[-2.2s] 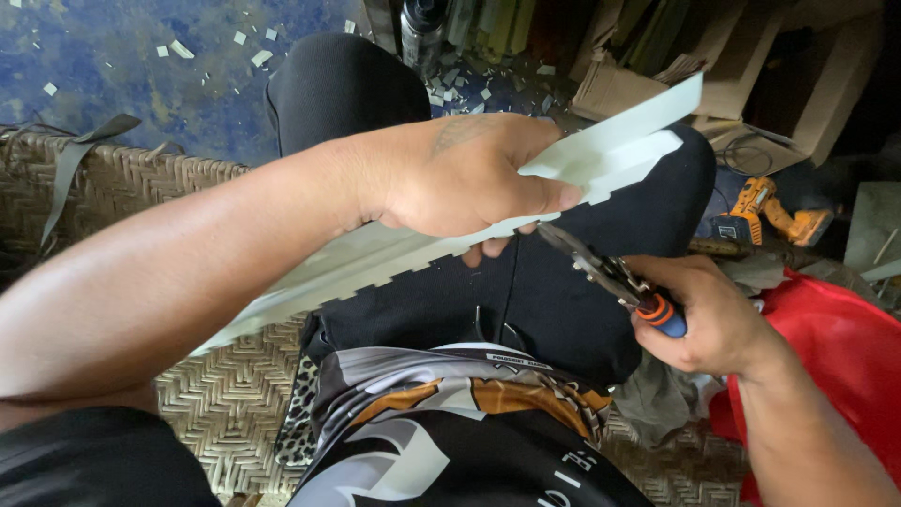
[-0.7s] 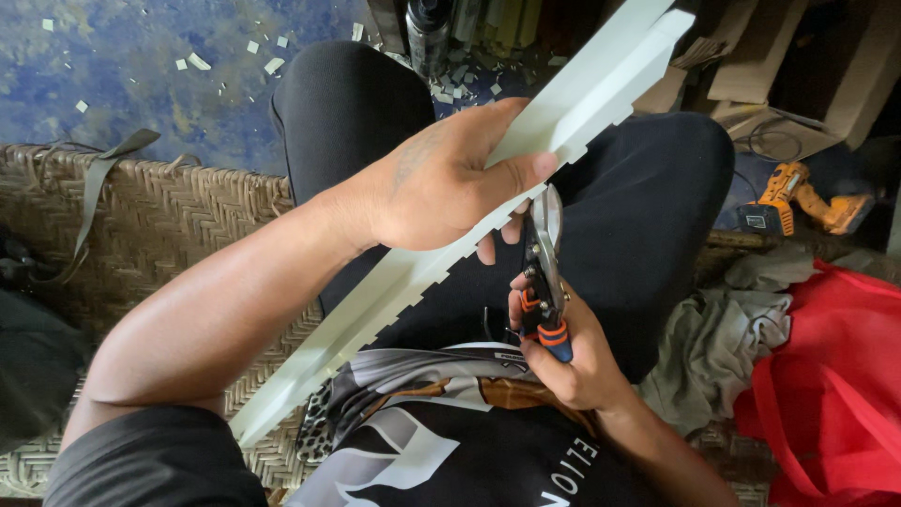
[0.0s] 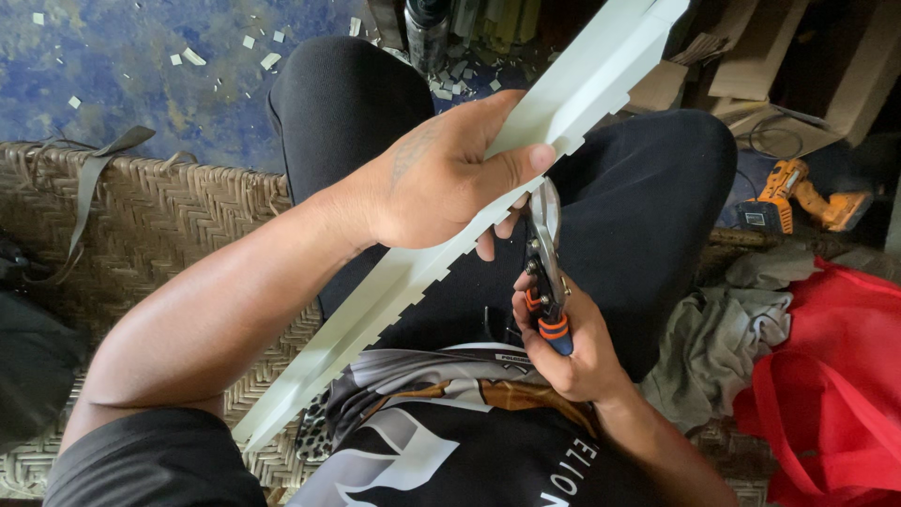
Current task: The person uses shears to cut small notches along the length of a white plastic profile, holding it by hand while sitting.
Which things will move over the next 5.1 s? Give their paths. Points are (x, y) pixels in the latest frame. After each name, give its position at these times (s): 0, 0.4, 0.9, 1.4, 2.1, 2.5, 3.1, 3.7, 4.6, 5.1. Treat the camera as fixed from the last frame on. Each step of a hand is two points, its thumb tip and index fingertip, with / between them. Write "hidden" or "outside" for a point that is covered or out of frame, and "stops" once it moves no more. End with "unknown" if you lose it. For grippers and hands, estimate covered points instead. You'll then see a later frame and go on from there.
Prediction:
white notched plastic profile: (476, 230) (476, 224) (476, 230) (458, 240) (502, 186) (509, 143) (487, 211) (491, 207) (497, 208) (489, 226)
shears with orange and blue handles: (546, 273) (559, 269) (599, 279) (613, 273) (649, 257) (619, 270) (551, 264) (551, 262) (583, 276) (611, 276)
left hand: (554, 148)/(547, 159) (552, 141)/(546, 157) (564, 176)/(553, 178) (551, 187)/(547, 173) (559, 141)/(554, 115) (529, 170)/(537, 152) (563, 142)/(552, 159) (557, 138)/(553, 145) (564, 163)/(548, 169) (552, 191)/(546, 181)
right hand: (534, 333)/(521, 296) (544, 332)/(533, 286) (612, 327)/(590, 276) (635, 312)/(609, 260) (651, 322)/(625, 268) (597, 345)/(585, 284) (534, 336)/(521, 276) (532, 330)/(522, 290) (590, 334)/(569, 277) (638, 315)/(607, 256)

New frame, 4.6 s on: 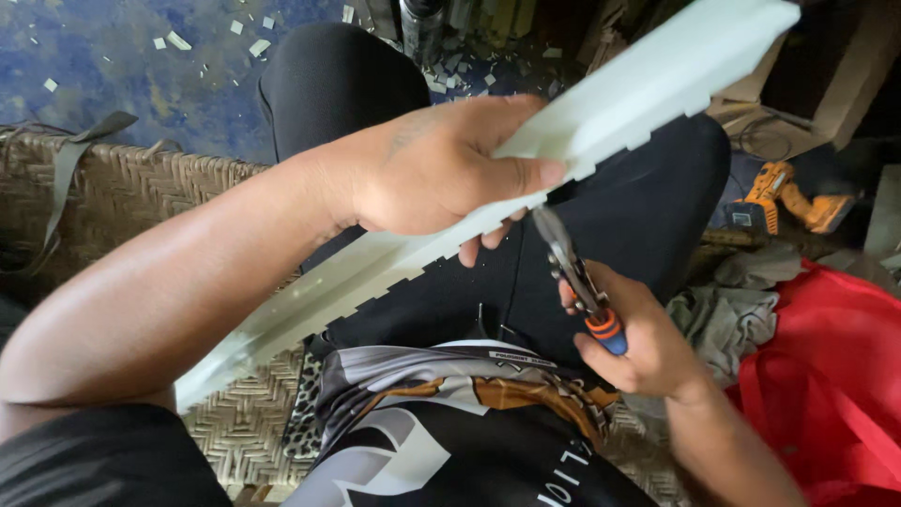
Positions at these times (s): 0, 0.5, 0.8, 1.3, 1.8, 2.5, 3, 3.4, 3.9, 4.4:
white notched plastic profile: (500, 211) (490, 229) (493, 227) (525, 162) (496, 137) (517, 133) (517, 128) (531, 147) (528, 165) (521, 172)
shears with orange and blue handles: (579, 280) (605, 281) (614, 274) (612, 270) (585, 273) (545, 269) (549, 258) (576, 282) (593, 281) (588, 277)
left hand: (568, 169)/(550, 174) (556, 196)/(547, 186) (561, 192)/(549, 183) (551, 187)/(571, 150) (506, 167)/(521, 150) (547, 156)/(557, 120) (547, 151)/(556, 135) (542, 177)/(544, 160) (534, 200)/(550, 168) (527, 203)/(538, 179)
right hand: (584, 338)/(565, 281) (631, 320)/(602, 262) (639, 310)/(611, 256) (637, 314)/(612, 275) (559, 347)/(547, 288) (524, 340)/(512, 283) (526, 322)/(519, 289) (586, 337)/(564, 287) (611, 327)/(584, 280) (608, 319)/(587, 280)

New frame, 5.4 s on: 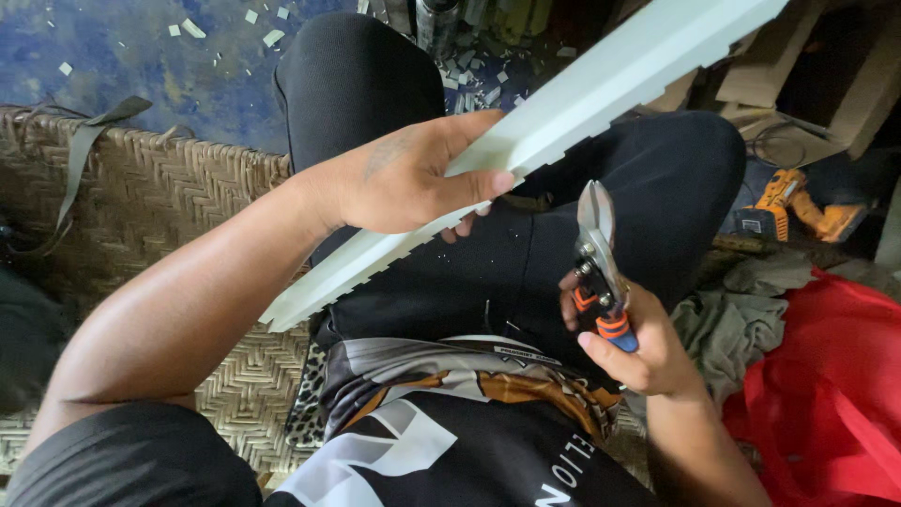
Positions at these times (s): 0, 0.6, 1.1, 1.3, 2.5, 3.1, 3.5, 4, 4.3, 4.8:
white notched plastic profile: (521, 138) (519, 131) (533, 108) (533, 108) (554, 139) (551, 158) (554, 168) (554, 143) (526, 123) (530, 105)
shears with orange and blue handles: (601, 269) (562, 261) (542, 269) (542, 268) (582, 285) (594, 284) (598, 281) (606, 271) (615, 268) (541, 262)
left hand: (515, 179)/(521, 172) (518, 162)/(508, 157) (560, 127)/(550, 118) (560, 129)/(553, 114) (570, 160)/(546, 166) (560, 184)/(533, 175) (560, 197)/(550, 180) (505, 163)/(538, 142) (504, 135)/(525, 153) (548, 135)/(537, 128)
right hand: (585, 341)/(568, 289) (545, 348)/(531, 292) (527, 348)/(515, 287) (529, 344)/(515, 290) (594, 342)/(574, 291) (614, 332)/(587, 284) (624, 326)/(598, 274) (627, 322)/(595, 274) (607, 336)/(589, 284) (525, 337)/(515, 278)

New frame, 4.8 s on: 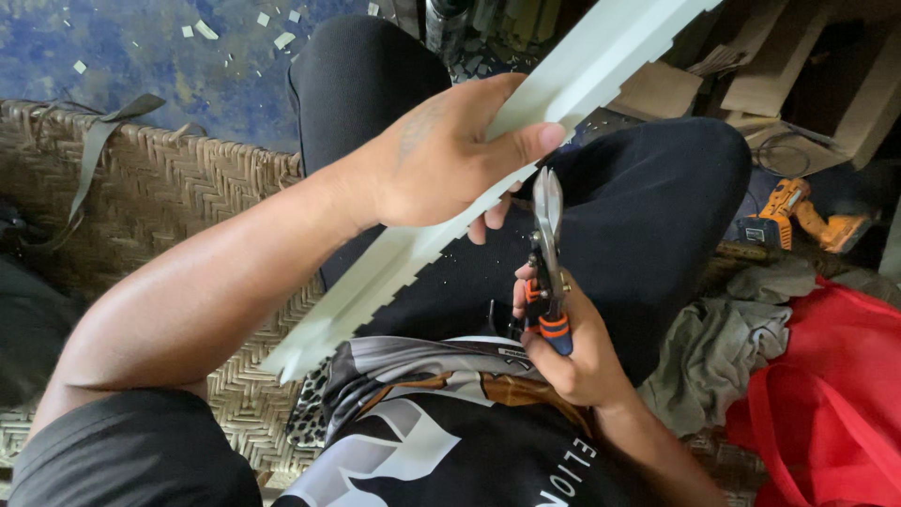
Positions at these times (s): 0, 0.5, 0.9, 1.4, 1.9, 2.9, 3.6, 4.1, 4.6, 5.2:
white notched plastic profile: (542, 106) (550, 100) (552, 97) (553, 98) (582, 140) (583, 146) (563, 91) stops
shears with orange and blue handles: (548, 263) (551, 261) (552, 258) (570, 264) (587, 278) (604, 268) (573, 262) (556, 257) (555, 254) (578, 265)
left hand: (561, 136)/(548, 129) (575, 125)/(567, 92) (580, 126)/(572, 86) (578, 127)/(564, 118) (581, 170)/(571, 143) (543, 176)/(565, 139) (568, 131)/(559, 77) (580, 121)/(577, 75) (579, 115)/(578, 83) (576, 117)/(576, 89)
right hand: (531, 338)/(521, 278) (532, 335)/(522, 282) (531, 329)/(522, 289) (555, 332)/(543, 280) (600, 331)/(580, 280) (626, 312)/(612, 285) (555, 331)/(545, 271) (541, 330)/(527, 269) (544, 319)/(531, 279) (576, 326)/(557, 271)

